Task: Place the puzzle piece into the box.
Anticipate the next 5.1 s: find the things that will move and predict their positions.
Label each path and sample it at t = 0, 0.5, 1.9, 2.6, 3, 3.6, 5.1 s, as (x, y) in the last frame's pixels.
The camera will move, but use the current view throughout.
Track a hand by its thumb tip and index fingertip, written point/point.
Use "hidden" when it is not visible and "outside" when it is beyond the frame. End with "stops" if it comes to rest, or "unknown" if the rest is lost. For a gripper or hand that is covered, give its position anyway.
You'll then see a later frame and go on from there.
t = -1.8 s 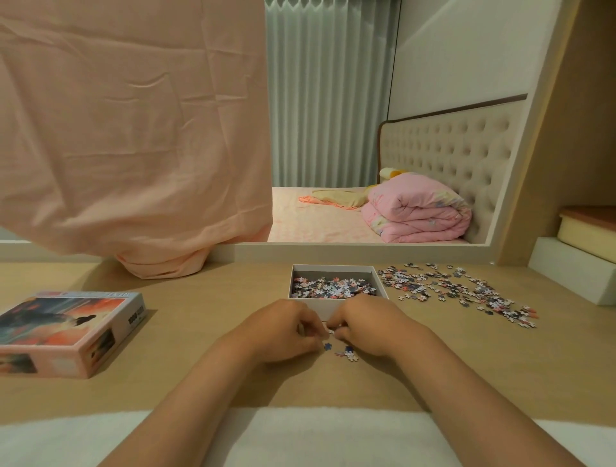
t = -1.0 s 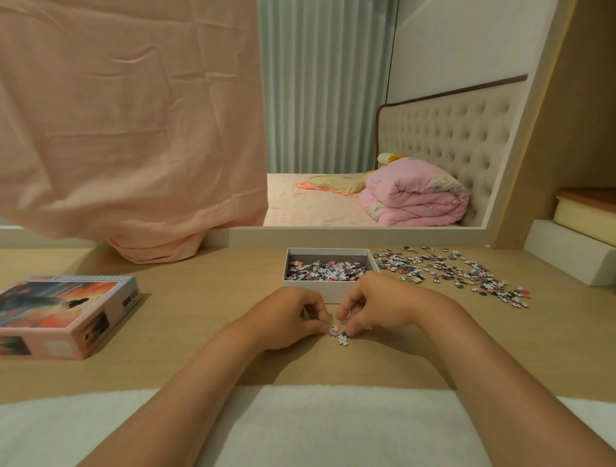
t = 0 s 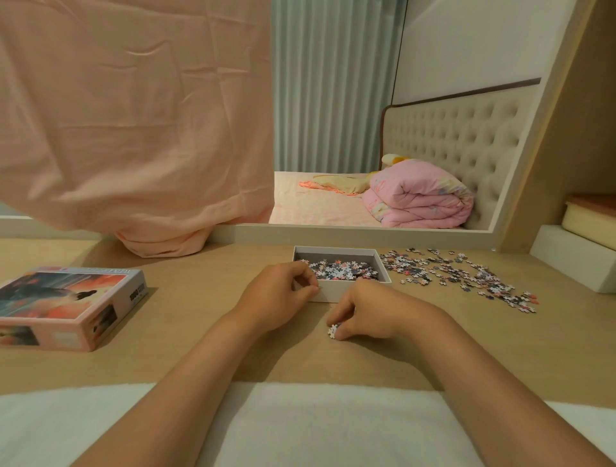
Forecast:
small bunch of puzzle pieces: (334, 331) (346, 261) hidden hidden hidden hidden hidden
pile of loose puzzle pieces: (456, 274) (456, 274) (456, 264) (449, 267) (442, 274) (446, 286) (435, 314)
left hand: (316, 286)/(314, 288) (316, 262)/(316, 265) (429, 289)/(414, 258) (424, 263)/(400, 243) (436, 259)/(420, 237) (435, 275)/(426, 254) (413, 273)/(413, 254)
right hand: (332, 335)/(325, 323) (346, 257)/(347, 255) (472, 281)/(475, 269) (451, 262)/(440, 257) (440, 254)/(444, 240) (435, 270)/(426, 257) (438, 271)/(419, 266)

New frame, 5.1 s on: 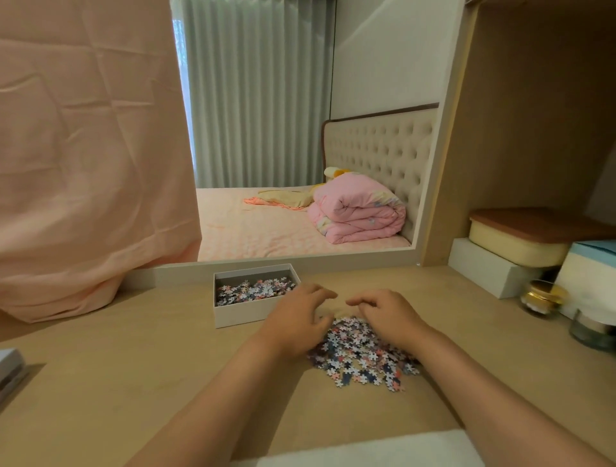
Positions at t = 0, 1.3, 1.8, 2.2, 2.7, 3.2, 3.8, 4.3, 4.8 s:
pile of loose puzzle pieces: (358, 351) (291, 366) (312, 374) (283, 368) (276, 376) (276, 376) (285, 384) stops
left hand: (335, 310)/(337, 288) (254, 320)/(257, 293) (317, 362)/(317, 316) (298, 386)/(303, 329) (255, 325)/(252, 296) (255, 325)/(258, 309) (273, 357)/(279, 349) (263, 333)/(266, 328) (252, 300)/(259, 295)
right hand: (361, 303)/(344, 298) (295, 299)/(280, 293) (332, 349)/(357, 325) (284, 355)/(298, 335) (295, 301)/(281, 288) (291, 316)/(277, 304) (277, 359)/(269, 353) (273, 351)/(272, 353) (271, 299)/(267, 297)

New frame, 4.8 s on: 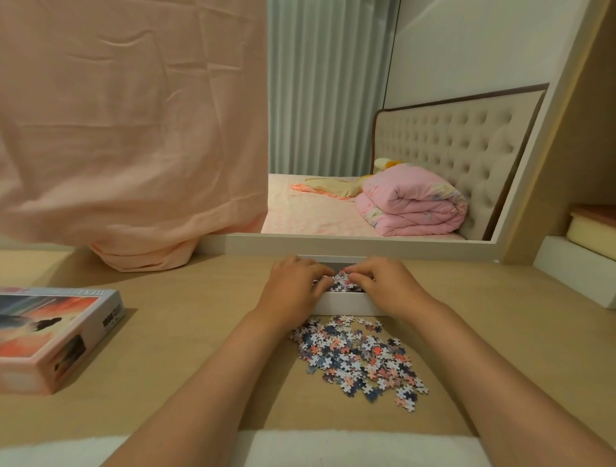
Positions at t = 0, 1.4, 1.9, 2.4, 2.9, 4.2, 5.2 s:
left hand: (332, 273)/(336, 269) (322, 328)/(329, 321) (323, 268)/(326, 265) (330, 285)/(338, 275) (338, 328)/(351, 314) (343, 283)/(345, 281) (326, 288)/(329, 296)
right hand: (349, 274)/(342, 272) (341, 342)/(338, 328) (350, 264)/(350, 256) (355, 286)/(343, 282) (362, 343)/(347, 325) (352, 292)/(351, 290) (342, 269)/(330, 262)

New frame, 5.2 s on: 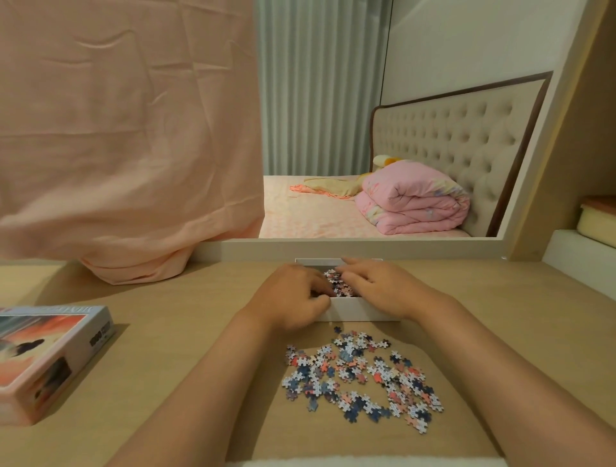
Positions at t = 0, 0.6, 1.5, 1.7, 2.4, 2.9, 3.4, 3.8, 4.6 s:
left hand: (326, 296)/(330, 303) (337, 295)/(331, 275) (326, 316)/(329, 297) (334, 362)/(333, 321) (338, 388)/(328, 331) (345, 363)/(346, 341) (338, 308)/(341, 306) (316, 284)/(321, 277) (324, 308)/(337, 315)
right hand: (343, 274)/(330, 267) (336, 296)/(337, 278) (361, 298)/(348, 302) (369, 344)/(338, 335) (385, 408)/(370, 338) (345, 368)/(344, 335) (349, 307)/(343, 295) (339, 277)/(331, 258) (367, 316)/(333, 322)

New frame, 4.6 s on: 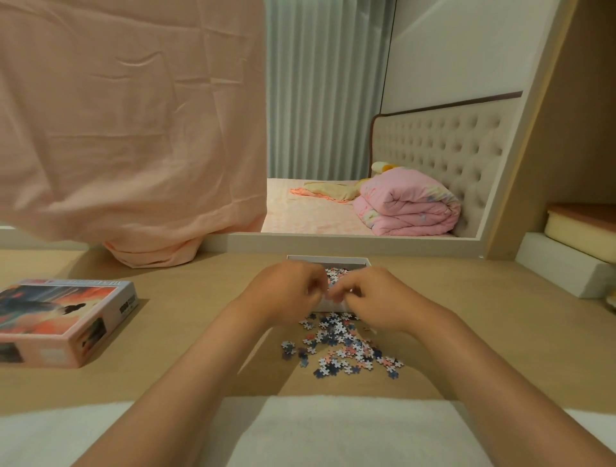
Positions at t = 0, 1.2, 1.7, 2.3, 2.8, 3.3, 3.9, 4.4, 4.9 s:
pile of loose puzzle pieces: (340, 347) (338, 349) (338, 352) (338, 352) (338, 352) (354, 350) (346, 344) (334, 339) (333, 335)
left hand: (315, 286)/(326, 292) (323, 332)/(332, 324) (317, 283)/(323, 277) (308, 274)/(317, 262) (303, 282)/(313, 260) (348, 379)/(335, 307) (332, 356)/(333, 309) (328, 357)/(320, 306) (337, 346)/(337, 321)
right hand: (351, 293)/(322, 297) (331, 344)/(326, 327) (335, 304)/(334, 300) (324, 265)/(320, 273) (315, 316)/(311, 326) (365, 320)/(360, 334) (384, 382)/(375, 341) (350, 359)/(342, 311) (333, 349)/(326, 319)

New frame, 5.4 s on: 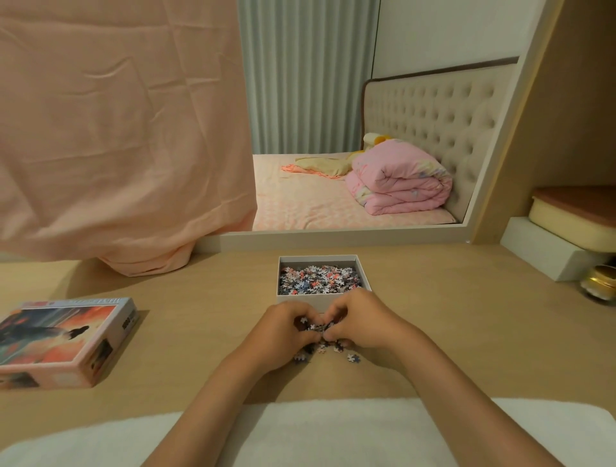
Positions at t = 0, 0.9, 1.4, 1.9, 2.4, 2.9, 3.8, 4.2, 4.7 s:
pile of loose puzzle pieces: (321, 332) (317, 345) (320, 346) (325, 349) (316, 348) (311, 344) stops
left hand: (322, 337)/(321, 327) (306, 276)/(313, 269) (297, 347)/(303, 331) (319, 353)/(320, 325) (303, 349)/(308, 330) (313, 356)/(316, 328) (317, 268)/(314, 266) (309, 272)/(316, 265) (298, 355)/(303, 329)
right hand: (329, 342)/(327, 331) (333, 275)/(321, 275) (342, 329)/(320, 334) (348, 354)/(352, 345) (330, 359)/(325, 331) (311, 361)/(313, 340) (320, 268)/(322, 263) (330, 269)/(326, 267) (315, 340)/(305, 327)

